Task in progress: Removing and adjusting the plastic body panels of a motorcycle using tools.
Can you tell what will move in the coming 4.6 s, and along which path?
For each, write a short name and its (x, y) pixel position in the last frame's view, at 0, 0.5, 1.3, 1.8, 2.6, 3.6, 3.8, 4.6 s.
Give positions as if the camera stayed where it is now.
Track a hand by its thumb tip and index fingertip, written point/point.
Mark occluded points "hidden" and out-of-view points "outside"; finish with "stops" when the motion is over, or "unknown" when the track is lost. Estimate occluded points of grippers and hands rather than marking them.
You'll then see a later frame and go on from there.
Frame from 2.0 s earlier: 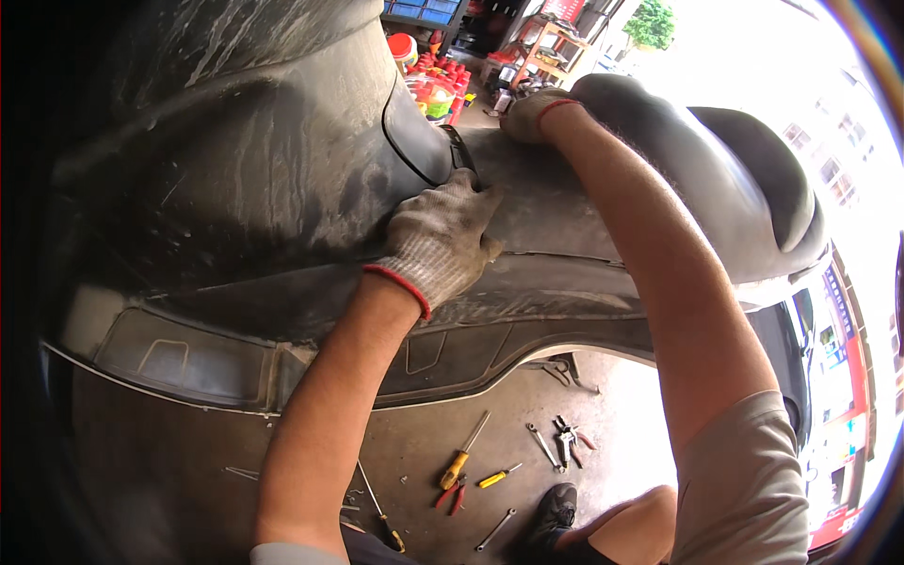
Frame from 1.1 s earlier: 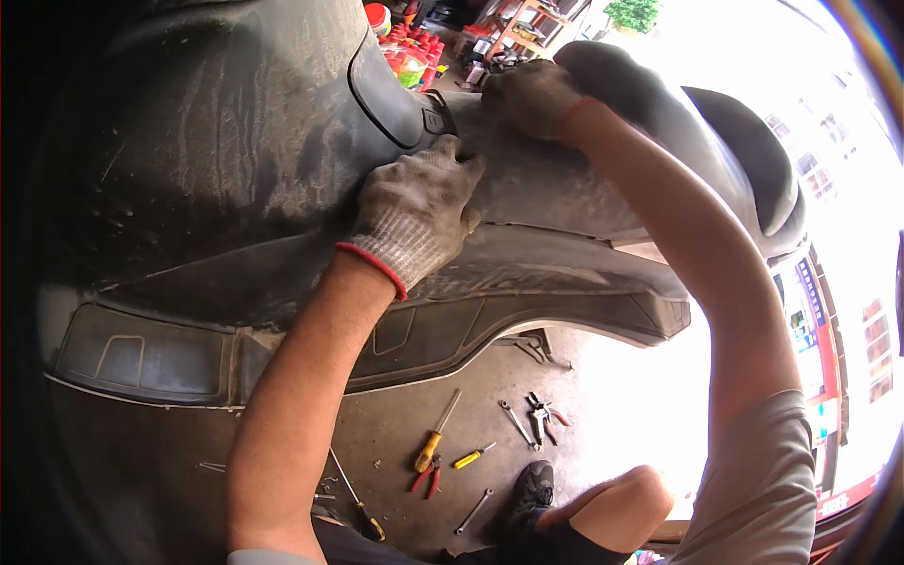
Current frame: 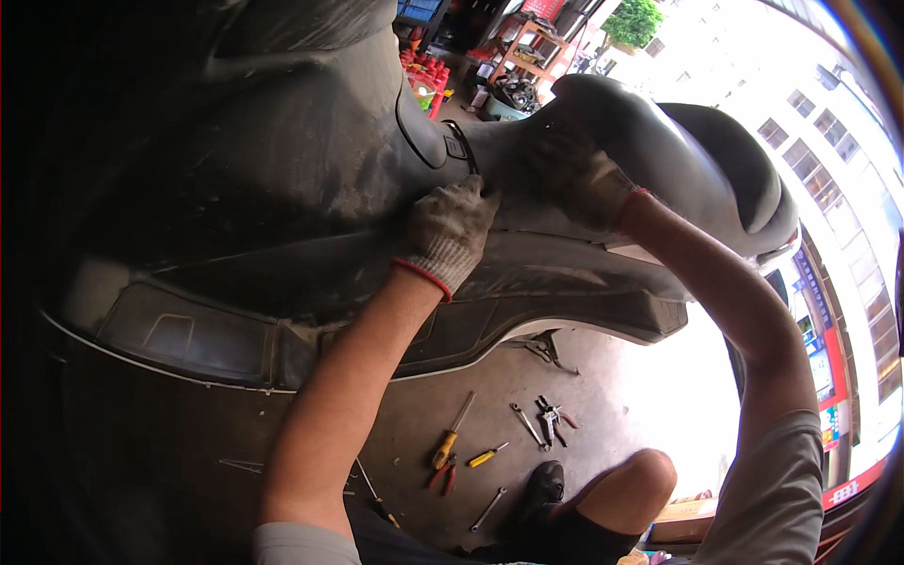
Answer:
black plastic center cover panel: (523, 181) (535, 188) (534, 188) (543, 193) (539, 178) (539, 186) (536, 190) (546, 187)
left hand: (474, 218)/(489, 197) (471, 218)/(487, 194) (466, 220)/(482, 192) (474, 213)/(477, 186) (456, 185)/(471, 160) (460, 205)/(468, 151) (467, 208)/(466, 159) (483, 210)/(478, 157)
right hand: (550, 183)/(529, 156) (579, 214)/(560, 185) (555, 373)/(551, 332) (601, 398)/(603, 364) (620, 445)/(618, 410) (620, 481)/(604, 455) (619, 468)/(607, 446) (588, 452)/(571, 432)

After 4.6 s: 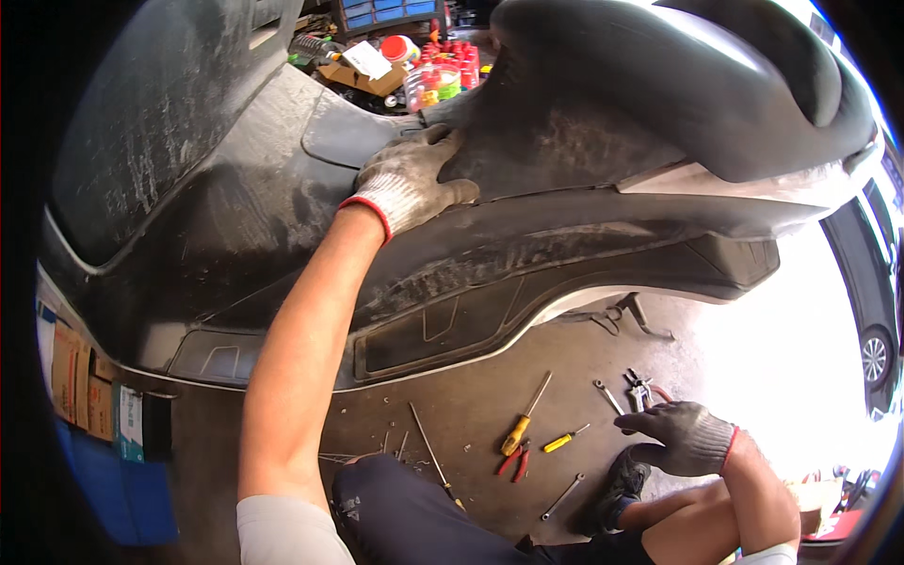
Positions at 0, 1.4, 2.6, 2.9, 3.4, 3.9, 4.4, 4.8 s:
black plastic center cover panel: (537, 138) (538, 136) (516, 158) (514, 159) (522, 158) (523, 164) (511, 164) (508, 165)
left hand: (466, 188)/(451, 135) (469, 207)/(467, 155) (428, 183)/(429, 146) (442, 178)/(432, 146) (423, 148)/(443, 141) (438, 189)/(454, 159) (436, 188)/(449, 161) (431, 210)/(443, 187)
right hand: (637, 452)/(624, 425) (524, 242)/(489, 191) (412, 136)/(435, 135) (458, 85)/(467, 83) (460, 81)/(480, 81) (454, 122)/(463, 122) (444, 123)/(439, 120) (451, 117)/(450, 114)

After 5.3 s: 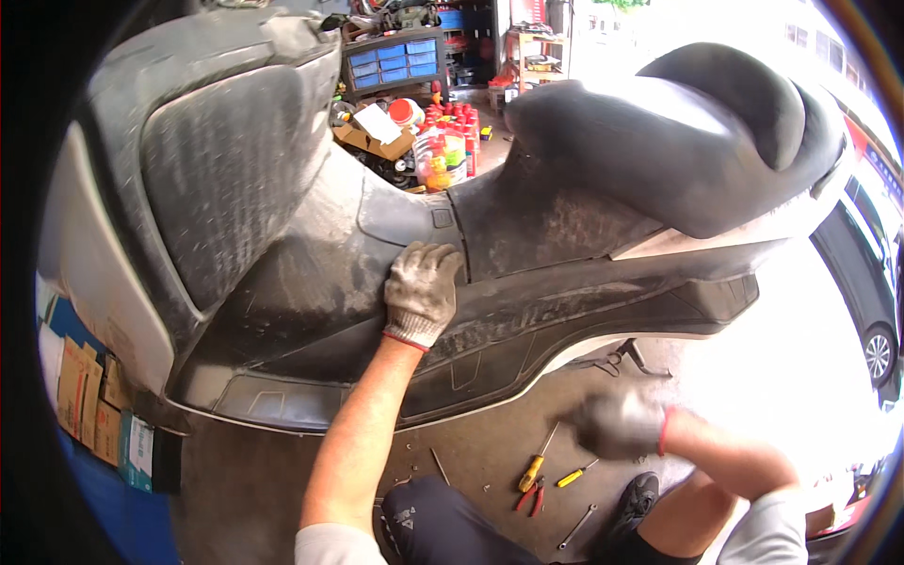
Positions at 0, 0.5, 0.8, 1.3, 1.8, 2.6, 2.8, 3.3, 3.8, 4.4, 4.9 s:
black plastic center cover panel: (530, 226) (530, 226) (530, 226) (530, 226) (530, 226) (495, 192) (509, 183) (515, 189) (518, 194) (507, 204) (509, 205)
left hand: (455, 269)/(463, 257) (485, 189)/(481, 179) (483, 232)/(465, 218) (499, 260)/(459, 243) (475, 260)/(457, 225) (483, 214)/(466, 203) (491, 192)/(482, 191) (501, 190)/(500, 189) (507, 190)/(506, 187) (509, 191)/(509, 193) (513, 190)/(509, 195)
right hand: (576, 436)/(556, 423) (597, 512)/(591, 497) (584, 480)/(568, 476) (638, 499)/(625, 491) (749, 430)/(732, 438) (673, 70)/(663, 84) (571, 101)/(566, 109) (539, 160)/(543, 174) (530, 168)/(537, 179) stops

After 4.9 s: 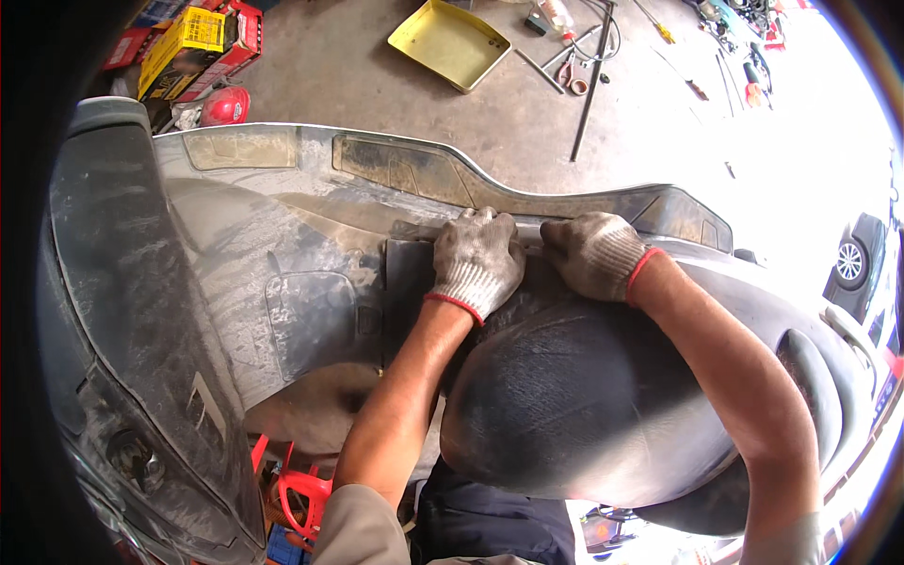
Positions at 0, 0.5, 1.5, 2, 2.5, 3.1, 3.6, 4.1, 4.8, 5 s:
black plastic center cover panel: (473, 290) (471, 289) (469, 289) (469, 290) (471, 290) (465, 289) (472, 298) (463, 298) (446, 313) (434, 322)
left hand: (508, 240)/(502, 237) (502, 247)/(500, 242) (504, 253)/(512, 246) (507, 253)/(512, 248) (507, 252)/(512, 245) (495, 252)/(509, 241) (464, 309)/(454, 265) (457, 312)/(439, 268) (417, 301)/(419, 267) (422, 304)/(430, 278)
right hand: (556, 249)/(557, 245) (554, 252)/(562, 250) (565, 262)/(557, 257) (567, 266)/(560, 258) (557, 265)/(550, 256) (564, 258)/(562, 257) (568, 260)/(571, 259) (494, 253)/(479, 238) (404, 251)/(419, 259) (388, 295)/(415, 305)

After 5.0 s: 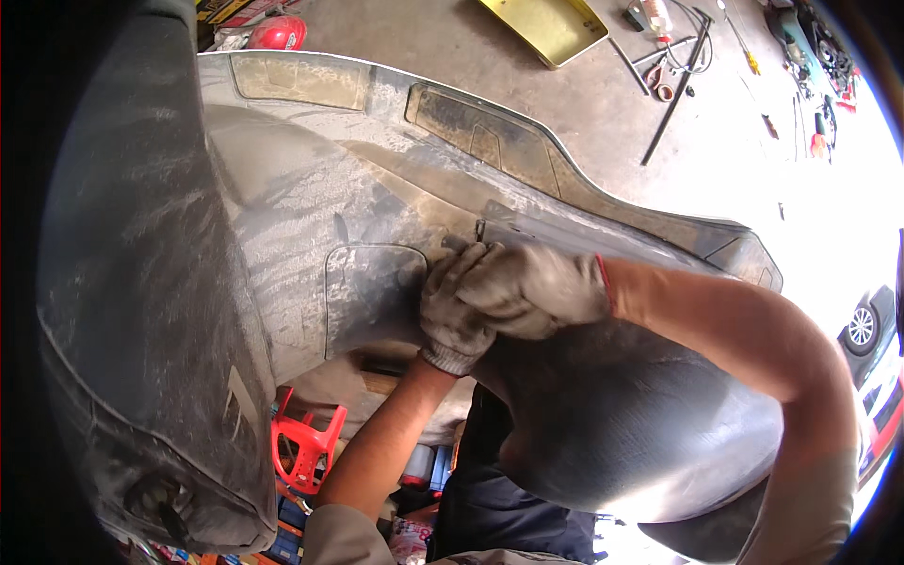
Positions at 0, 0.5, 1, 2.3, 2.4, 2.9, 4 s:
black plastic center cover panel: (525, 325) (523, 276) (526, 281) (511, 317) (504, 316) (525, 314) (608, 276)
left hand: (497, 294)/(511, 269) (499, 291)/(513, 265) (504, 284)/(521, 251) (476, 341)/(461, 343) (458, 339)/(451, 345) (458, 352)/(458, 343) (672, 300)/(674, 306)
right hand: (488, 291)/(521, 309) (502, 362)/(496, 352) (487, 379)/(477, 371) (500, 272)/(491, 192) (491, 267)/(479, 188) (744, 314)/(733, 298) (721, 318)/(710, 320)

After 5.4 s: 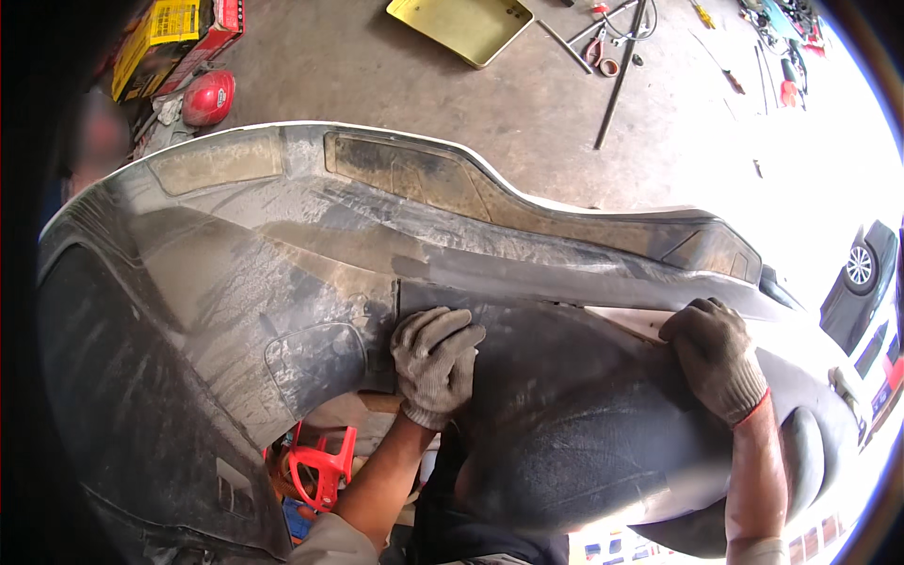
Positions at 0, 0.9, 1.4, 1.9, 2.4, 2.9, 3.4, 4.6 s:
black scooter seat: (664, 452) (664, 452) (664, 452) (664, 452) (664, 452) (664, 452) (772, 481) hidden
black plastic center cover panel: (487, 353) (484, 379) (440, 379) (430, 437) (430, 437) (430, 437) (430, 437) hidden
left hand: (466, 341)/(479, 331) (468, 333)/(484, 323) (455, 389)/(444, 365) (463, 385)/(440, 358) (473, 407)/(460, 383) (461, 434)/(457, 414) (425, 441)/(420, 429) (454, 486)/(442, 461)
right hand: (684, 337)/(675, 338) (563, 293)/(572, 252) (633, 386)/(635, 349) (645, 496)/(645, 488) (640, 512)/(640, 500) (694, 475)/(697, 467) (674, 560)/(691, 550) unknown

